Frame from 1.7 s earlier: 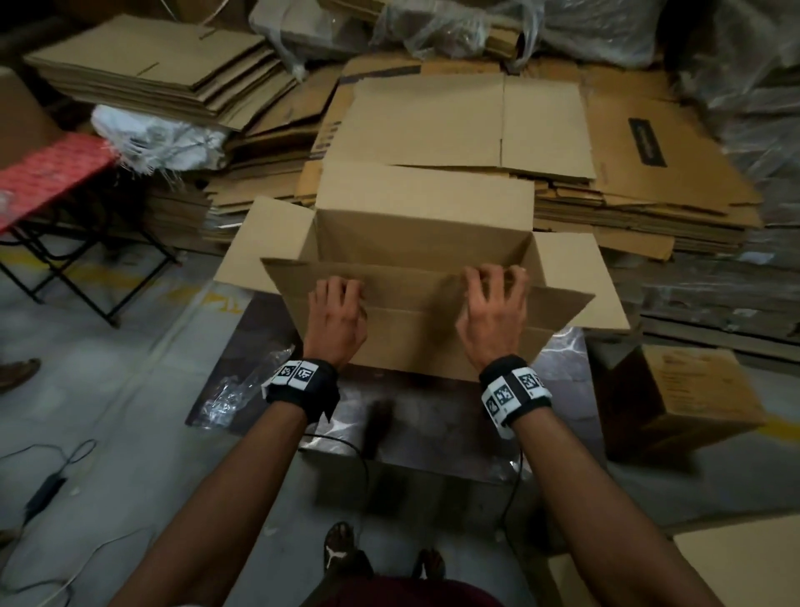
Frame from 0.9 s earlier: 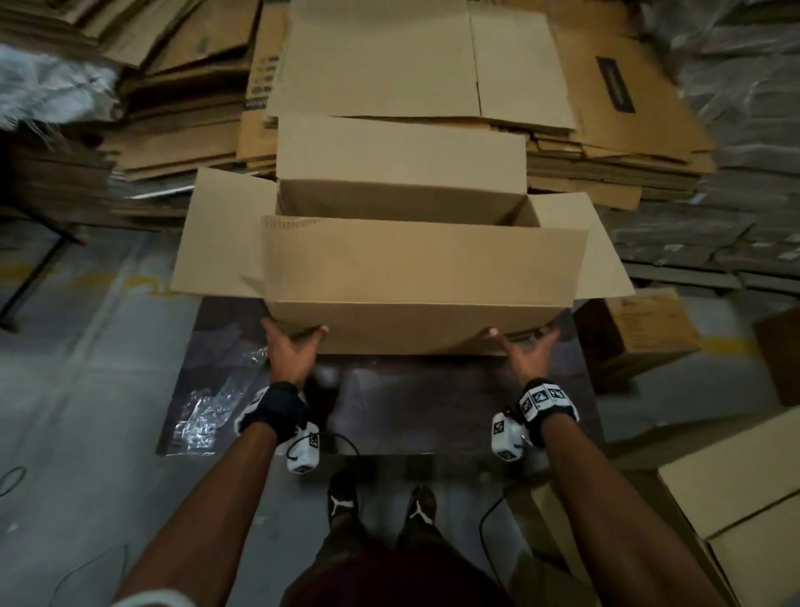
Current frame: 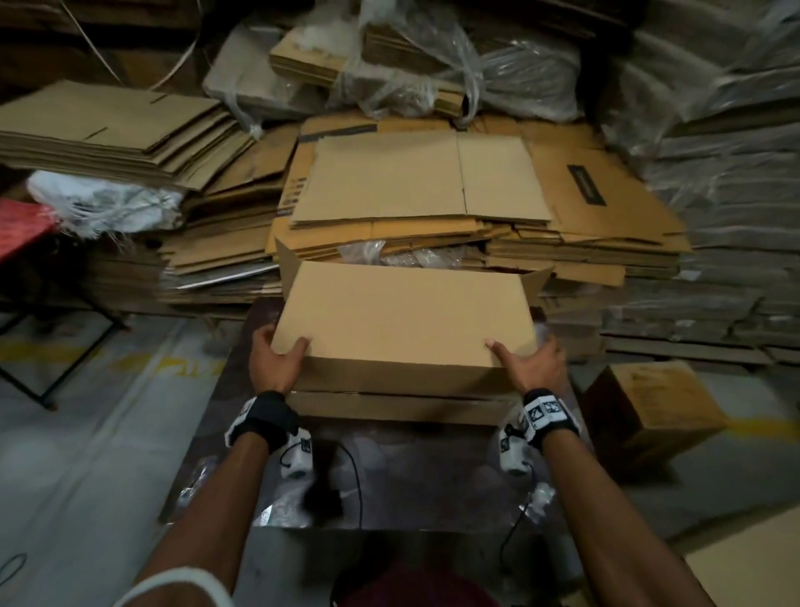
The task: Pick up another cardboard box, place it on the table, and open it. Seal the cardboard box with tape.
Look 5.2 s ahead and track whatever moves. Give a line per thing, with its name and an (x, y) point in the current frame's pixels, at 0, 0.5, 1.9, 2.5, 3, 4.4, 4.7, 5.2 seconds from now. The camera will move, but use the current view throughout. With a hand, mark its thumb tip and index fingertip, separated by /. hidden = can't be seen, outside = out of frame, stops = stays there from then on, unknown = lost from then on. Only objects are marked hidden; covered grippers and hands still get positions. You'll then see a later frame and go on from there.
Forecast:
plain brown cardboard box: (406, 332) (407, 318) (420, 331) (435, 327) (433, 325) (435, 329) (437, 328) (434, 344)
strip of clear packing tape: hidden hidden (418, 294) (418, 294) (414, 295) (424, 303) (425, 301) (450, 296)
left hand: (307, 339)/(275, 331) (324, 337)/(271, 318) (321, 349)/(294, 322) (351, 386)/(347, 362) (349, 378)/(351, 375) (341, 383)/(342, 339) (389, 376)/(370, 337) (350, 404)/(348, 329)
right hand: (489, 341)/(544, 339) (482, 328)/(548, 319) (418, 338)/(431, 311) (346, 382)/(372, 331) (353, 380)/(372, 331) (401, 320)/(400, 320) (407, 322)/(402, 314) (409, 298)/(410, 301)

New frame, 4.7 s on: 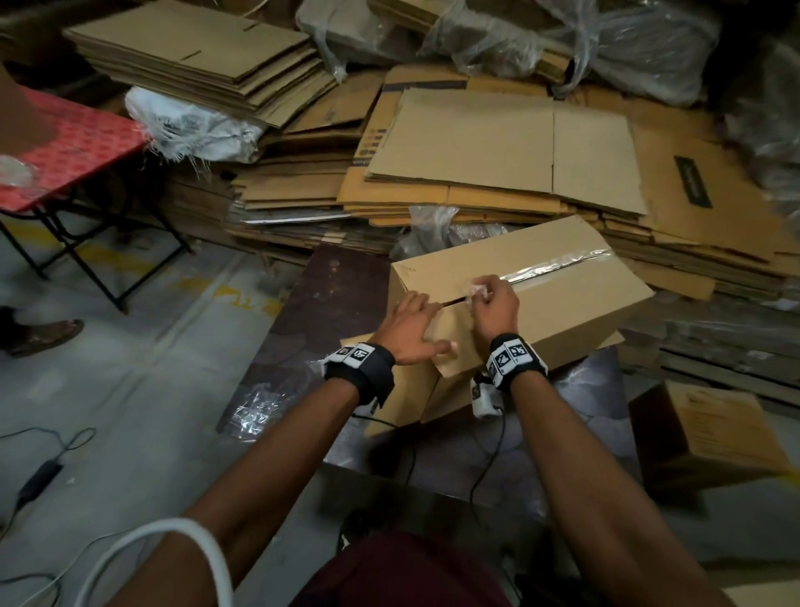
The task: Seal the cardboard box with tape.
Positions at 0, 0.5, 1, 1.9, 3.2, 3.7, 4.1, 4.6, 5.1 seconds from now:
plain brown cardboard box: (512, 308) (504, 323) (500, 323) (473, 317) (451, 304) (446, 305) (428, 295) stops
strip of clear packing tape: (512, 278) (543, 278) (551, 290) (557, 290) (558, 299) (560, 311) (576, 304) (562, 321) (582, 356)
left hand: (454, 345)/(439, 303) (410, 364)/(418, 291) (465, 326)/(458, 296) (456, 333)/(447, 295) (495, 327)/(491, 291) (516, 371)/(524, 308) (459, 349)/(489, 295) (538, 357)/(538, 306) (532, 367)/(532, 321)
right hand: (479, 296)/(475, 287) (488, 272)/(487, 275) (496, 301)/(499, 297) (538, 269)/(531, 277) (553, 309)/(551, 288) (544, 317)/(546, 307) (570, 293)/(563, 299) (537, 330)/(565, 304) (564, 360)/(578, 356)

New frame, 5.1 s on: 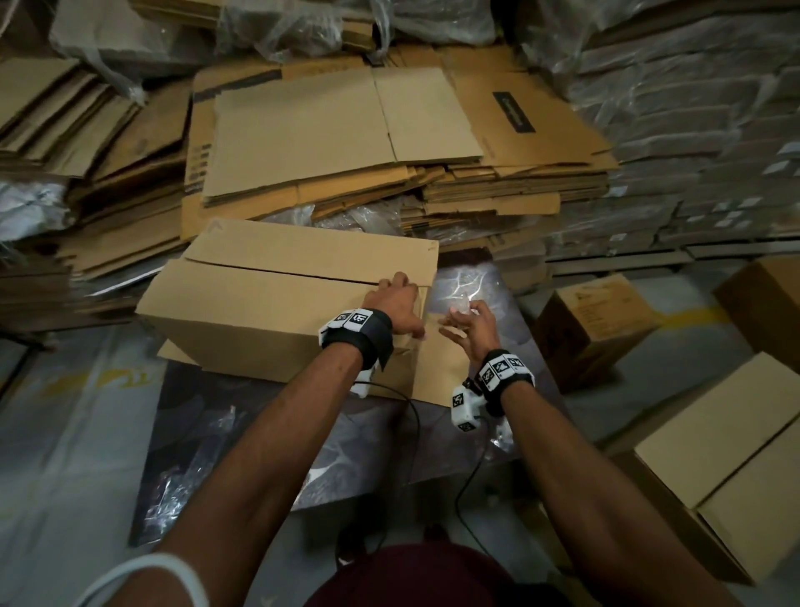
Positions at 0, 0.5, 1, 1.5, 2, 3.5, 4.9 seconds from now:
plain brown cardboard box: (298, 304) (295, 301) (290, 299) (290, 297) (295, 320) (312, 321) (259, 317)
strip of clear packing tape: (462, 308) (497, 368) (504, 430) stops
left hand: (424, 336)/(411, 292) (435, 334)/(413, 288) (439, 335)/(411, 287) (419, 340)/(411, 290) (369, 378)/(381, 327) (353, 366)/(352, 343) (365, 393)/(321, 350)
right hand: (451, 317)/(461, 308) (507, 380)/(502, 369) (516, 443)/(514, 436) (508, 414)/(516, 406) (393, 343)/(393, 308) (380, 340)/(382, 312) (376, 331)/(370, 321)

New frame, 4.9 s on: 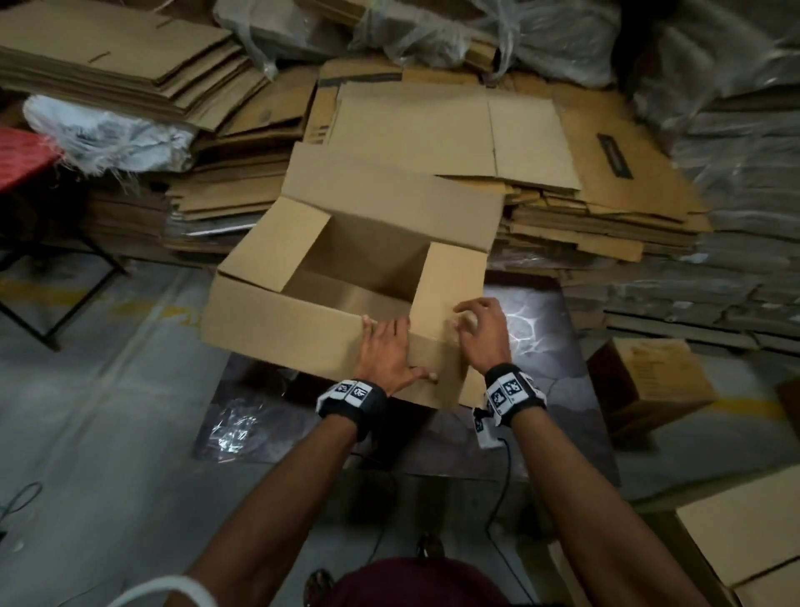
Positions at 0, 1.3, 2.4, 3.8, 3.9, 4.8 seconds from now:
plain brown cardboard box: (362, 285) (385, 282) (438, 270) (404, 274) (404, 275) (418, 269)
left hand: (440, 377)/(406, 329) (428, 346)/(409, 314) (370, 300)/(363, 301) (304, 295)/(288, 268) (315, 306)/(309, 272) (347, 313)/(337, 287)
right hand: (461, 325)/(457, 314) (488, 330)/(496, 340) (391, 322)/(391, 304) (353, 322)/(380, 289) (336, 353)/(382, 294) (464, 321)/(480, 303)

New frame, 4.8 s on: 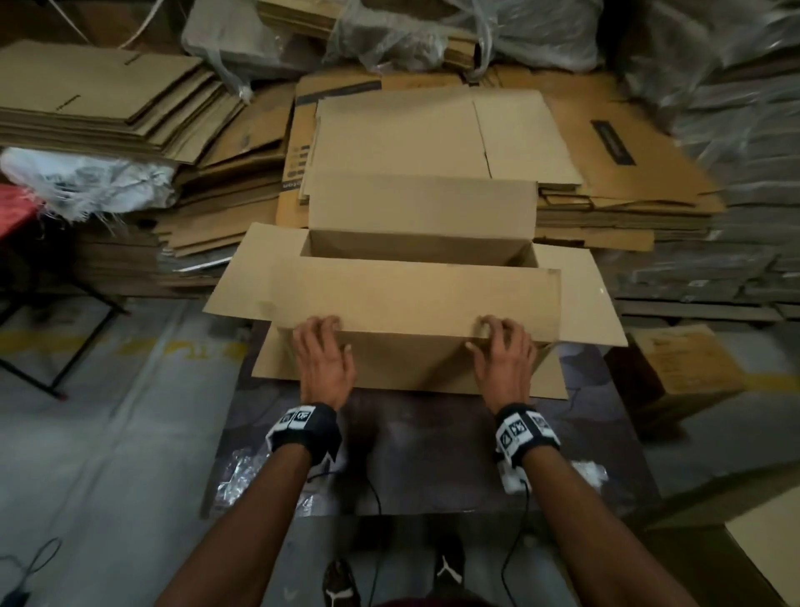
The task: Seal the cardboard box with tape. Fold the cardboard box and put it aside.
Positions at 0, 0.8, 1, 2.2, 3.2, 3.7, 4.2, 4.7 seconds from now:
plain brown cardboard box: (419, 294) (423, 288) (423, 291) (450, 305) (448, 304) (437, 310) (383, 336) (395, 360)
left hand: (347, 350)/(333, 323) (341, 353)/(284, 325) (336, 312)/(279, 279) (393, 322)/(378, 283) (339, 334)/(307, 321) (306, 341)/(298, 338) (323, 442)/(331, 372) (322, 461)/(326, 425)
right hand: (474, 345)/(490, 324) (500, 349)/(546, 345) (510, 313)/(574, 289) (450, 307)/(465, 283) (438, 387)/(452, 309) (430, 408)/(412, 328) (360, 430)/(367, 374) (392, 470)/(394, 431)

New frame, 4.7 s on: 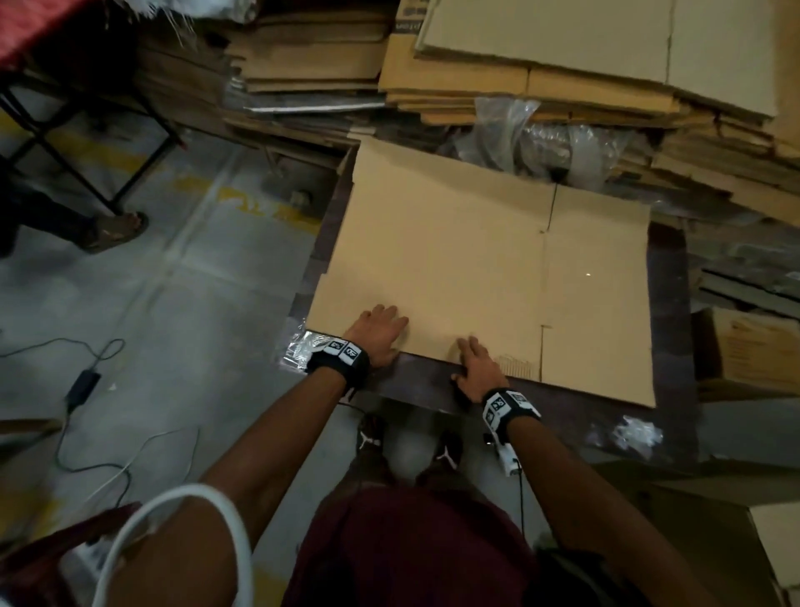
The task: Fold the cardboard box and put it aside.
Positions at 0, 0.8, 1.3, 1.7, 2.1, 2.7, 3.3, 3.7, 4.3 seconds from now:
plain brown cardboard box: (488, 273) (498, 279) (559, 310) (580, 296) (606, 322) (755, 79) outside outside outside
left hand: (393, 349)/(401, 317) (410, 338)/(414, 319) (426, 279)/(435, 271) (428, 244)/(443, 226) (502, 268)/(486, 230) outside outside outside (553, 7)/(566, 1)
right hand: (455, 375)/(463, 340) (497, 399)/(507, 346) (547, 399)/(560, 331) (638, 322)/(672, 263) (720, 291)/(733, 265) outside outside outside (699, 49)/(684, 23)

